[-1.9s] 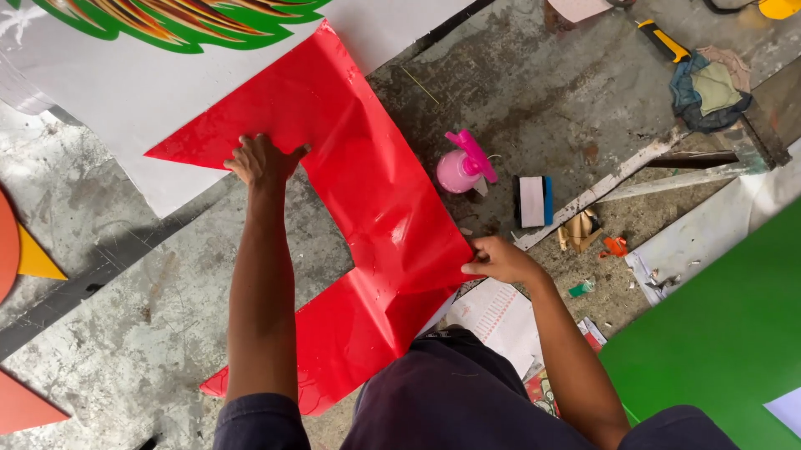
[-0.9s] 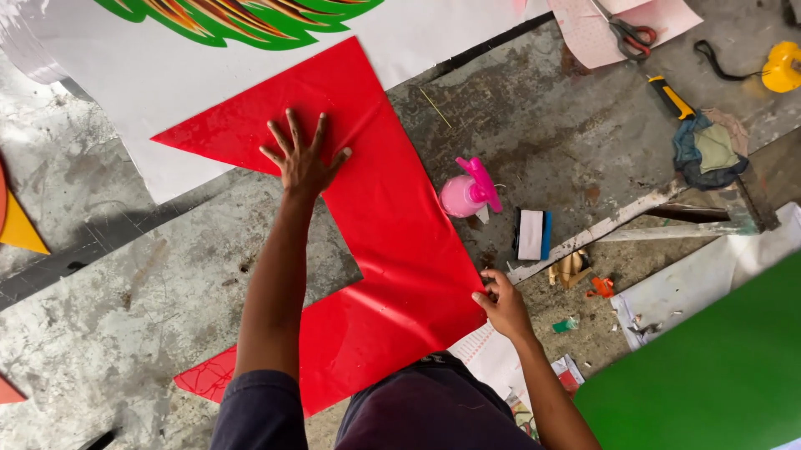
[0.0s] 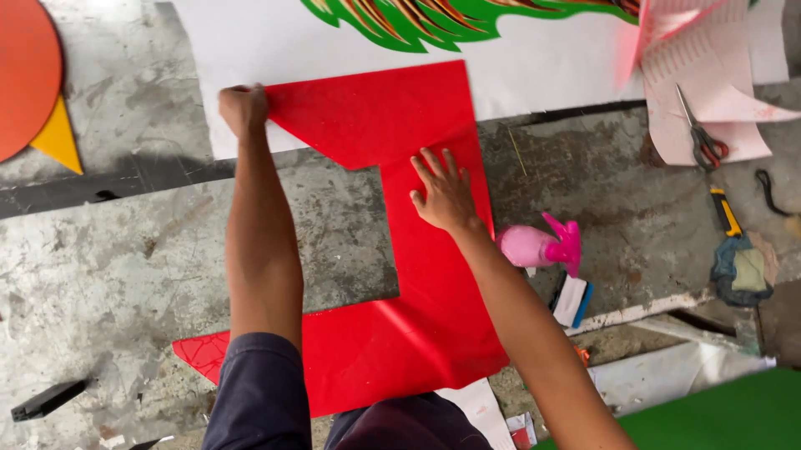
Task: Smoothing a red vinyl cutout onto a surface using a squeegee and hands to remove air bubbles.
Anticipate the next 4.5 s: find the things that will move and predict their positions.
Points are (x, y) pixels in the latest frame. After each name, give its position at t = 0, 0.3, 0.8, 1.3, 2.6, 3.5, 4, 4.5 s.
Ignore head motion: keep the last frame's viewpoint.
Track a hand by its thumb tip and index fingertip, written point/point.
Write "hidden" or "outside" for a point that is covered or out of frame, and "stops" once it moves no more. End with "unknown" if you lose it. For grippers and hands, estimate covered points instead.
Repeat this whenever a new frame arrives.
left hand: (262, 85)/(255, 89) (253, 93)/(244, 85) (244, 86)/(240, 89) (243, 87)/(224, 70) (368, 145)/(335, 106) (269, 139)/(260, 124) (260, 427)/(250, 421) unknown
right hand: (415, 194)/(414, 159) (410, 194)/(409, 159) (411, 199)/(411, 167) (411, 201)/(410, 165) (408, 183)/(408, 152) (392, 173)/(378, 149) (276, 124)/(260, 101) (380, 149)/(371, 131)

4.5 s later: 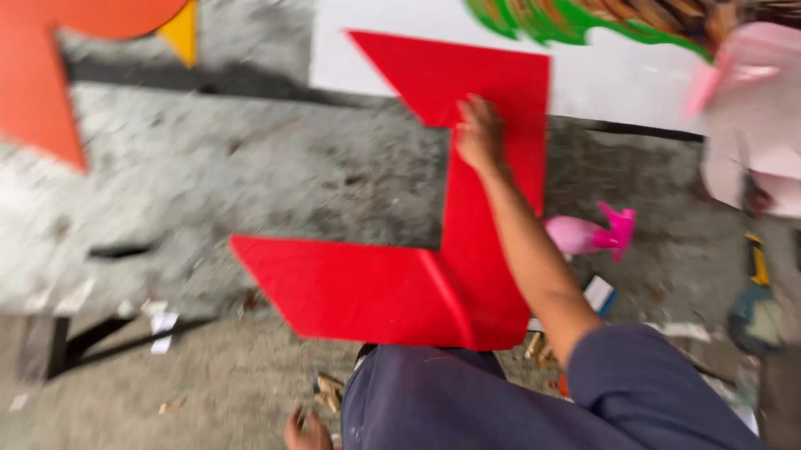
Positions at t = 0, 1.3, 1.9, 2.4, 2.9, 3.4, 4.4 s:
red vinyl cutout: (488, 200) (504, 215) (502, 207) (503, 220) stops
blue and white squeegee: (598, 294) (598, 294) (598, 294) (598, 294) (603, 307) (604, 315) (604, 315)
pink spray bottle: (586, 236) (586, 236) (586, 236) (586, 236) (586, 236) (601, 234) (672, 270)
right hand: (461, 131)/(459, 112) (458, 316)/(443, 296) (450, 314)/(433, 293) (451, 314)/(435, 292) (571, 311)/(616, 306) (575, 239)/(618, 229) (496, 289)/(496, 260)

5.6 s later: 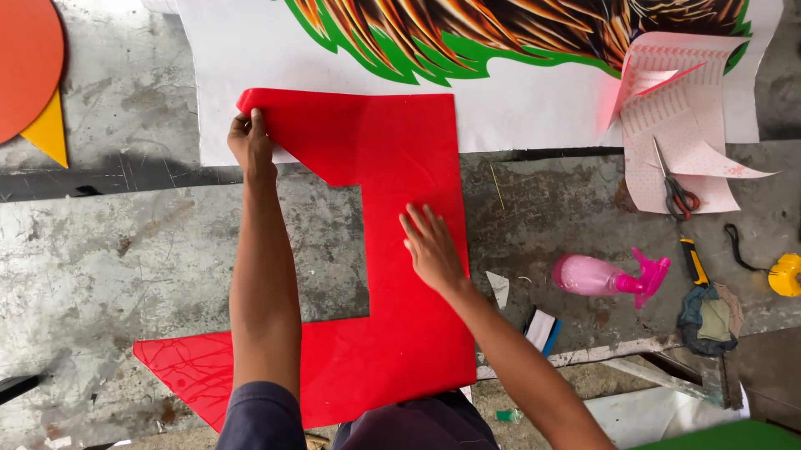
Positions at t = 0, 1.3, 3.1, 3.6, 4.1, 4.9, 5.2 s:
blue and white squeegee: (542, 331) (535, 332) (390, 339) (380, 172) (446, 184) (319, 107) (477, 99)
left hand: (254, 109)/(257, 110) (405, 213)/(392, 182) outside unknown
right hand: (408, 242)/(401, 217) (518, 348)/(555, 328) (409, 343)/(405, 344) (396, 173)/(392, 174) (448, 183)/(458, 169) (321, 118)/(333, 93) (468, 108)/(488, 89)

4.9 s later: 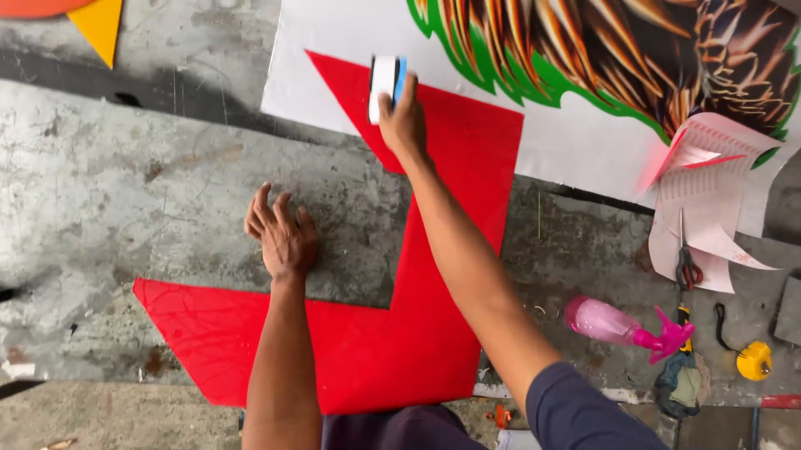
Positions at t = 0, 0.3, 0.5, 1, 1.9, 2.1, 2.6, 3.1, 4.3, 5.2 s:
blue and white squeegee: (387, 87) (536, 125) (538, 140) (348, 55) (386, 125) (337, 119) (414, 116) (275, 55) (419, 346) (455, 377)
right hand: (388, 99)/(406, 77) (526, 131)/(552, 119) (528, 138)/(552, 131) (338, 74)/(359, 49) (377, 141)/(396, 123) (343, 133)/(362, 107) (404, 130)/(427, 117) (278, 75)/(295, 53) (433, 349)/(428, 346) (473, 377)/(463, 376)

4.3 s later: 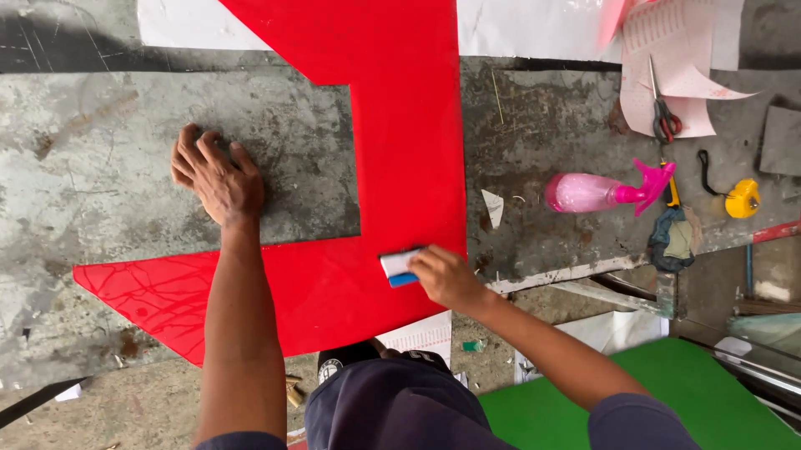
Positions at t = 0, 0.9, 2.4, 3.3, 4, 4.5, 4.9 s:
blue and white squeegee: (403, 266) (446, 286) (435, 199) (366, 85) (439, 178) (396, 362) (439, 261)
left hand: (237, 147)/(221, 142) (239, 151)/(223, 144) (239, 148)/(227, 147) (231, 148)/(217, 146) (235, 150)/(220, 148) (236, 147)/(219, 143) (230, 143)/(199, 132)
right hand: (418, 265)/(412, 264) (463, 282)/(453, 284) (460, 204)/(447, 199) (381, 102)/(368, 89) (444, 194)/(442, 185) (415, 357)/(404, 344) (432, 266)/(450, 253)

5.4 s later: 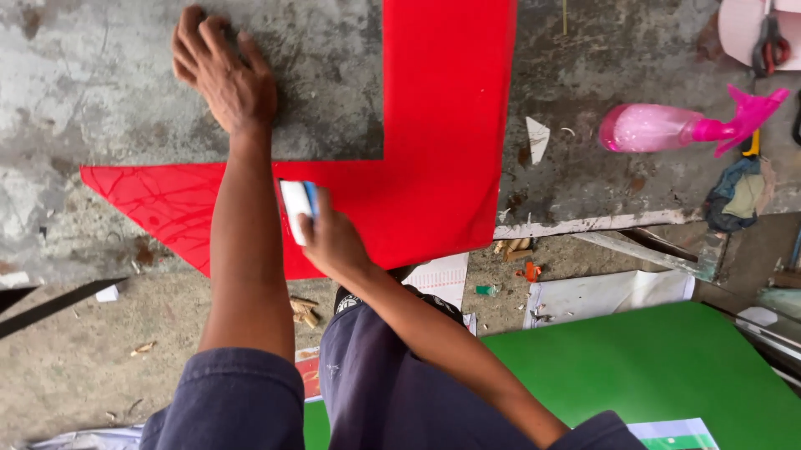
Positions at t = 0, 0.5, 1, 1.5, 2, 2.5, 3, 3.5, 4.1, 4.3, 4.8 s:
blue and white squeegee: (299, 209) (412, 179) (471, 199) (292, 235) (475, 200) (392, 213) (293, 194) (411, 211) (403, 211) (400, 211) (172, 256)
left hand: (247, 36)/(230, 29) (248, 34)/(234, 33) (253, 35)/(237, 30) (250, 27)/(235, 29) (250, 36)/(237, 29) (252, 33)/(235, 23) (210, 32)/(199, 22) (82, 32)/(67, 13) (57, 24)/(57, 7) (60, 30)/(65, 16) (57, 28)/(64, 16)
right hand: (310, 210)/(322, 191) (404, 191)/(423, 179) (460, 202)/(474, 204) (304, 256)/(310, 254) (464, 205)/(488, 194) (394, 233)/(413, 206) (286, 218)/(290, 220) (393, 217)/(399, 217) (152, 219)/(158, 229) (385, 224)/(391, 229) (181, 279)/(184, 276)

